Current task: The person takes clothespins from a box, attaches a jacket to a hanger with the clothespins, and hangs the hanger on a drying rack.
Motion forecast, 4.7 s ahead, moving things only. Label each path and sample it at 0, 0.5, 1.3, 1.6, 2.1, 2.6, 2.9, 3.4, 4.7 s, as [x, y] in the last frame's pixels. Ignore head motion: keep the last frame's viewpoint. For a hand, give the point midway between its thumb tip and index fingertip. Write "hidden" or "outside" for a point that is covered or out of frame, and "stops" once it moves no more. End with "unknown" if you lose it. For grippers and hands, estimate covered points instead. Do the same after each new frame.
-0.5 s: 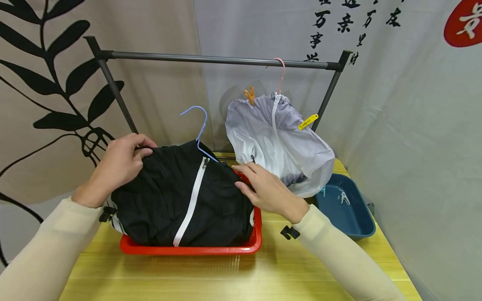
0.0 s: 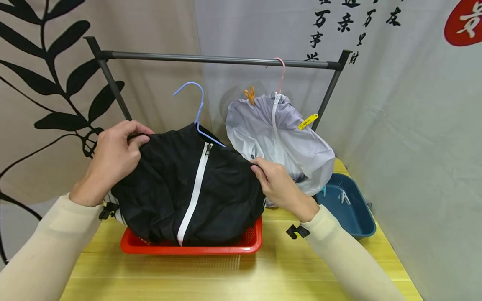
black zip jacket on a blue hanger: [189, 186] [196, 183] [202, 186] [202, 185] [201, 184] [204, 180] [206, 183] [209, 186] [210, 188]
left hand: [145, 135] [158, 132] [165, 132] [164, 138] [160, 138] [159, 136] [164, 151] [165, 154] [164, 156]
right hand: [246, 168] [256, 167] [259, 161] [260, 160] [260, 159] [276, 158] [281, 156] [286, 160] [307, 161]

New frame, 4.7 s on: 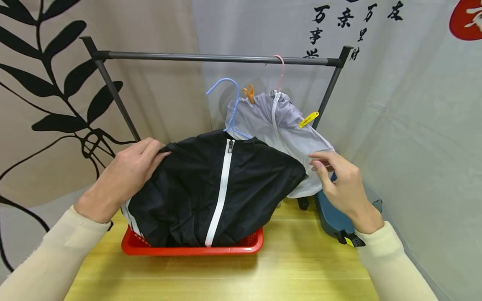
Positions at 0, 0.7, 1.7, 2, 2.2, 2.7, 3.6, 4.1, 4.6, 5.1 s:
turquoise clothespin: [325, 189] [325, 189] [325, 189] [326, 190] [329, 192] [329, 192] [331, 190] [336, 180] [349, 164] [359, 153]
left hand: [163, 157] [156, 159] [154, 161] [154, 161] [154, 161] [154, 161] [157, 158] [158, 160] stops
right hand: [308, 160] [345, 154] [327, 190] [331, 195] [334, 195] [329, 198] [333, 198] [336, 185] [351, 167] [365, 157]

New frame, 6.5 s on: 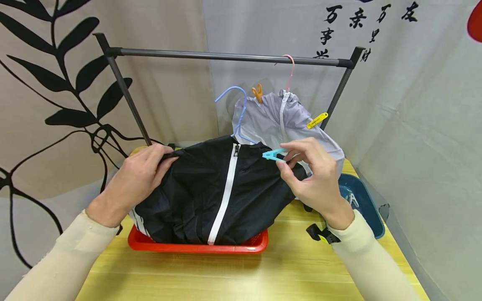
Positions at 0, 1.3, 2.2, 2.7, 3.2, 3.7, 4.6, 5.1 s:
turquoise clothespin: [274, 155] [215, 141] [201, 150] [199, 148] [197, 146] [195, 147] [189, 149] [184, 150]
right hand: [276, 154] [211, 139] [193, 141] [187, 138] [188, 140] [204, 147] [238, 177] [266, 178]

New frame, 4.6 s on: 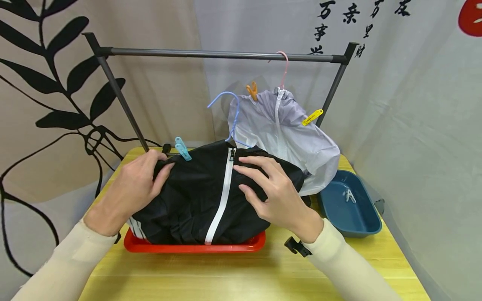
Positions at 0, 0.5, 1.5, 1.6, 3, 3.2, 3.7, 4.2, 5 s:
turquoise clothespin: [183, 149] [179, 150] [171, 151] stops
white clothespin: [349, 196] [349, 196] [349, 196] [349, 196] [349, 196] [349, 196] [349, 196] [344, 194] [345, 206]
left hand: [165, 166] [161, 166] [155, 167] [155, 167] [156, 166] [156, 167] stops
right hand: [234, 177] [261, 177] [299, 172] [303, 171] [346, 164] [343, 170] [336, 185] [337, 195] [339, 204]

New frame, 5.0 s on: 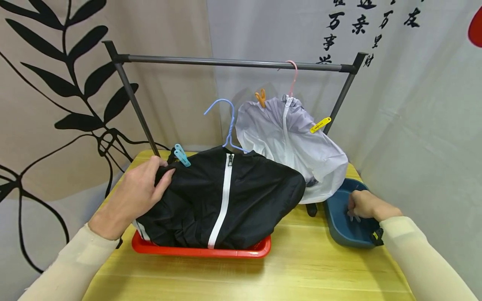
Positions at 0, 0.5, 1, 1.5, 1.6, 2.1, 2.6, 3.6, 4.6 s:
white clothespin: [353, 214] [352, 214] [351, 213] [351, 210] [352, 209] [353, 201] [351, 205] [311, 190] [290, 162]
right hand: [346, 212] [346, 210] [345, 207] [346, 208] [346, 208] [347, 202] [342, 206] [306, 191] [291, 164]

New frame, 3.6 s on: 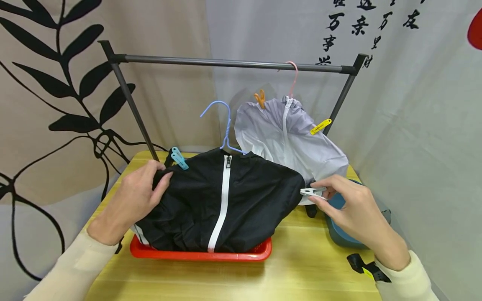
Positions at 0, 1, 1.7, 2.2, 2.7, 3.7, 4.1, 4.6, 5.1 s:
black zip jacket on a blue hanger: [214, 201] [214, 200] [213, 199] [214, 199] [215, 200] [216, 199] [215, 197] [216, 197] [219, 191]
turquoise clothespin: [179, 159] [177, 157] [175, 157] [175, 157] [177, 157] [177, 154] [176, 152] [178, 151] [189, 139]
white clothespin: [313, 193] [291, 164] [285, 155] [278, 156] [271, 160] [272, 157] [274, 155] [277, 154] [285, 151]
left hand: [163, 176] [163, 171] [159, 173] [160, 173] [160, 173] [162, 169] [162, 167] [162, 165] [154, 156]
right hand: [307, 194] [292, 166] [281, 155] [275, 152] [267, 155] [273, 172] [279, 172] [281, 170] [287, 165]

